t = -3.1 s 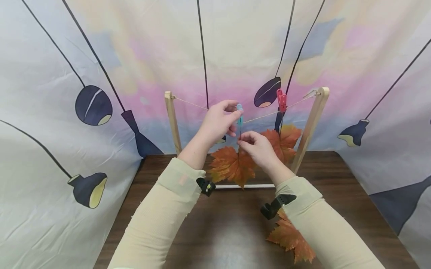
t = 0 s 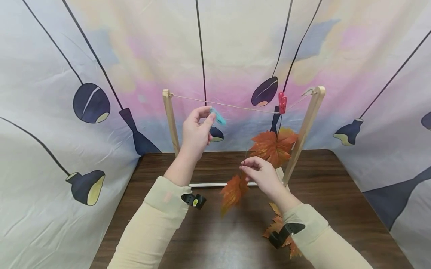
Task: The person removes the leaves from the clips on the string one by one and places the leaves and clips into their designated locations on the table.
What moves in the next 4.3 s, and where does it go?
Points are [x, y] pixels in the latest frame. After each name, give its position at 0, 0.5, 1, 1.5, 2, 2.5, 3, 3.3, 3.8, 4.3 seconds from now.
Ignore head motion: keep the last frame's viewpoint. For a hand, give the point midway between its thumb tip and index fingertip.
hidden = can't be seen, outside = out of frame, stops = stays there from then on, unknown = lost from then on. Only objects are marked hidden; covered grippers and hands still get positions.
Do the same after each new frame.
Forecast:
turquoise clothespin: [220, 117] [220, 126] [218, 136] [218, 145] [215, 153] [212, 158] [209, 160] [207, 162] [204, 163] [200, 164]
orange maple leaf: [234, 192] [237, 196] [241, 198] [246, 200] [249, 201] [252, 202] [254, 202] [256, 202] [260, 202] [264, 201]
left hand: [208, 110] [209, 119] [208, 127] [211, 138] [207, 145] [205, 152] [200, 154] [198, 155] [194, 156] [191, 158]
right hand: [237, 167] [242, 171] [247, 173] [254, 174] [256, 175] [260, 176] [263, 177] [265, 176] [269, 177] [274, 177]

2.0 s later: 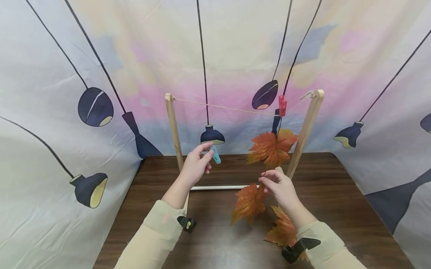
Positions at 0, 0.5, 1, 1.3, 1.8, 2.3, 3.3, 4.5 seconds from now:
turquoise clothespin: [216, 155] [213, 160] [210, 162] [208, 164] [205, 165] [201, 166] [196, 176] [183, 186]
orange maple leaf: [250, 203] [253, 204] [255, 204] [257, 204] [261, 204] [265, 203] [273, 200] [280, 209]
left hand: [209, 147] [206, 154] [201, 156] [199, 157] [196, 158] [193, 160] [188, 172] [173, 181]
right hand: [257, 177] [260, 178] [263, 178] [265, 178] [270, 179] [275, 179] [289, 181] [300, 194]

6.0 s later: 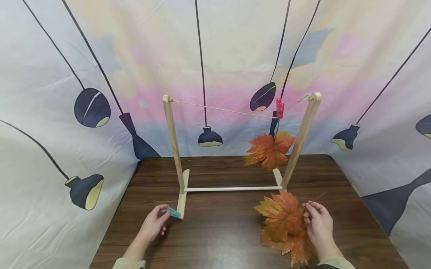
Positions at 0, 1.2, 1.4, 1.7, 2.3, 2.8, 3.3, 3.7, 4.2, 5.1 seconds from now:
turquoise clothespin: [174, 213] [167, 225] [168, 225] [168, 225] [170, 226] stops
orange maple leaf: [281, 214] [283, 215] [283, 217] [284, 219] [285, 226] stops
left hand: [162, 211] [154, 228] [154, 228] [155, 229] [154, 229] [155, 229] [155, 230] [152, 228] [150, 222] [162, 205]
right hand: [303, 204] [304, 207] [304, 208] [304, 210] [304, 216] [303, 219] [305, 219] [315, 219] [323, 218] [322, 206]

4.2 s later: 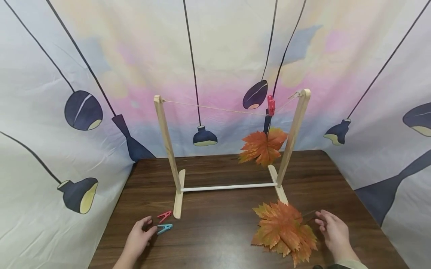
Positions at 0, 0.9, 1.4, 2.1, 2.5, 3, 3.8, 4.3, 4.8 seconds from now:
left hand: [147, 223] [158, 205] [168, 195] [175, 187] [177, 184] [180, 180] [186, 176] [191, 173] [194, 174]
right hand: [317, 212] [315, 200] [312, 195] [307, 190] [308, 188] [307, 187] [302, 185] [296, 182] [292, 179]

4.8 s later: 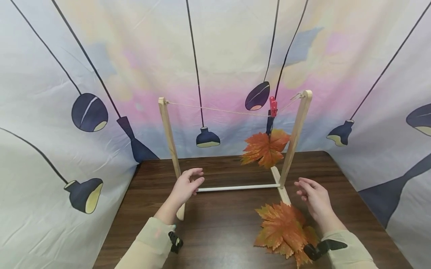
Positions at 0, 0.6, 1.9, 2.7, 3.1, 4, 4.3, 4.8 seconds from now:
left hand: [197, 175] [203, 168] [214, 152] [228, 139] [232, 127] [245, 116] [255, 111] [258, 105]
right hand: [294, 180] [288, 174] [272, 152] [271, 141] [272, 134] [264, 127] stops

